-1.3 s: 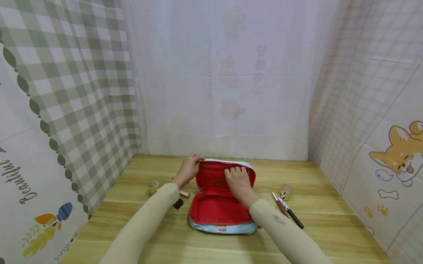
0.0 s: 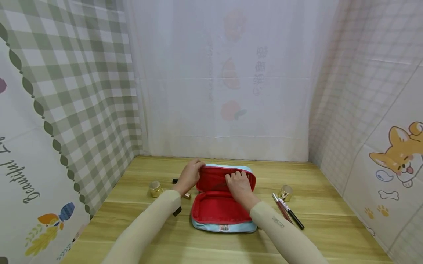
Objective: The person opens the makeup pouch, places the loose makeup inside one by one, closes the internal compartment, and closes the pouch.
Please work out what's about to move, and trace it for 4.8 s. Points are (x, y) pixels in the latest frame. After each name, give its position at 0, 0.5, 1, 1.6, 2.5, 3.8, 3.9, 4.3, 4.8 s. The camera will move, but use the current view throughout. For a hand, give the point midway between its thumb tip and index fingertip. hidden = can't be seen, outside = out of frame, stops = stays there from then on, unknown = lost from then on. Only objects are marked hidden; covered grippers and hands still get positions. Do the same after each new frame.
pink makeup pencil with silver cap: (282, 208) (282, 208) (282, 208) (282, 208) (282, 208) (280, 207) (280, 207) (277, 207) (269, 200)
right hand: (235, 181) (237, 181) (235, 182) (255, 183) (279, 199) (293, 221) (293, 221) (292, 220) (284, 209)

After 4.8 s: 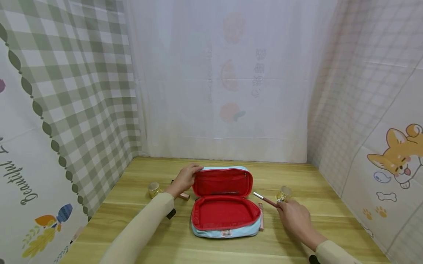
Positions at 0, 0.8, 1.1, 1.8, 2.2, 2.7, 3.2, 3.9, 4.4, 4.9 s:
pink makeup pencil with silver cap: (268, 201) (245, 179) (241, 174) (235, 175) (230, 177) (223, 185) (223, 186) stops
right hand: (283, 210) (259, 182) (257, 176) (247, 173) (242, 176) (237, 182) (237, 184) (237, 186) (238, 180) (234, 188)

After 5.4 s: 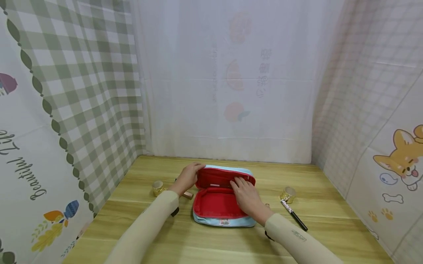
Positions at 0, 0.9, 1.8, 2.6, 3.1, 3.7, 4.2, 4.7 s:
black makeup pen with patterned white cap: (293, 215) hidden (293, 213) (293, 213) (289, 209) (274, 197) (256, 186) (247, 176)
right hand: (237, 189) (269, 186) (300, 211) (307, 227) (305, 223) (290, 206) (273, 192) (264, 181)

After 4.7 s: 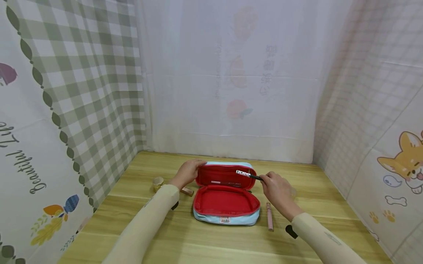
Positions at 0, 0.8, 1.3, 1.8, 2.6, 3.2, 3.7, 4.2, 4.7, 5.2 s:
black makeup pen with patterned white cap: (252, 176) (246, 170) (239, 172) (233, 174) (225, 178) stops
right hand: (266, 181) (259, 169) (251, 172) (247, 176) (236, 181) (237, 184) (236, 181) (247, 187) (264, 196) (275, 209)

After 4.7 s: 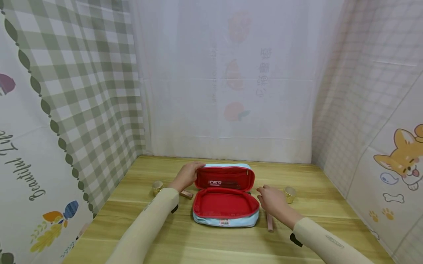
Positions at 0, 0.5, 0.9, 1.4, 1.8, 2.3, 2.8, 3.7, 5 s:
pale pink lip gloss tube: (270, 219) (270, 219) (268, 218) (268, 217) (270, 216) (271, 208) (263, 200) (246, 181) (234, 173)
right hand: (263, 197) (274, 209) (274, 221) (276, 226) (280, 226) (281, 217) (274, 206) (256, 184) (245, 173)

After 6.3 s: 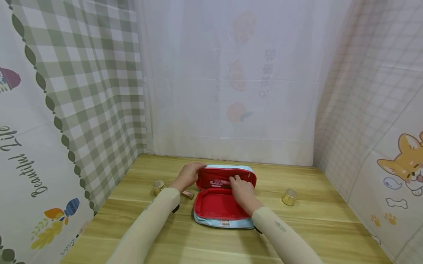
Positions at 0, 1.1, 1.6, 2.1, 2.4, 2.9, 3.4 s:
left hand: (206, 169) (206, 169) (207, 170) (206, 178) (208, 180) (211, 186) (216, 195)
right hand: (236, 185) (253, 173) (257, 179) (257, 180) (255, 181) (255, 184) (253, 189)

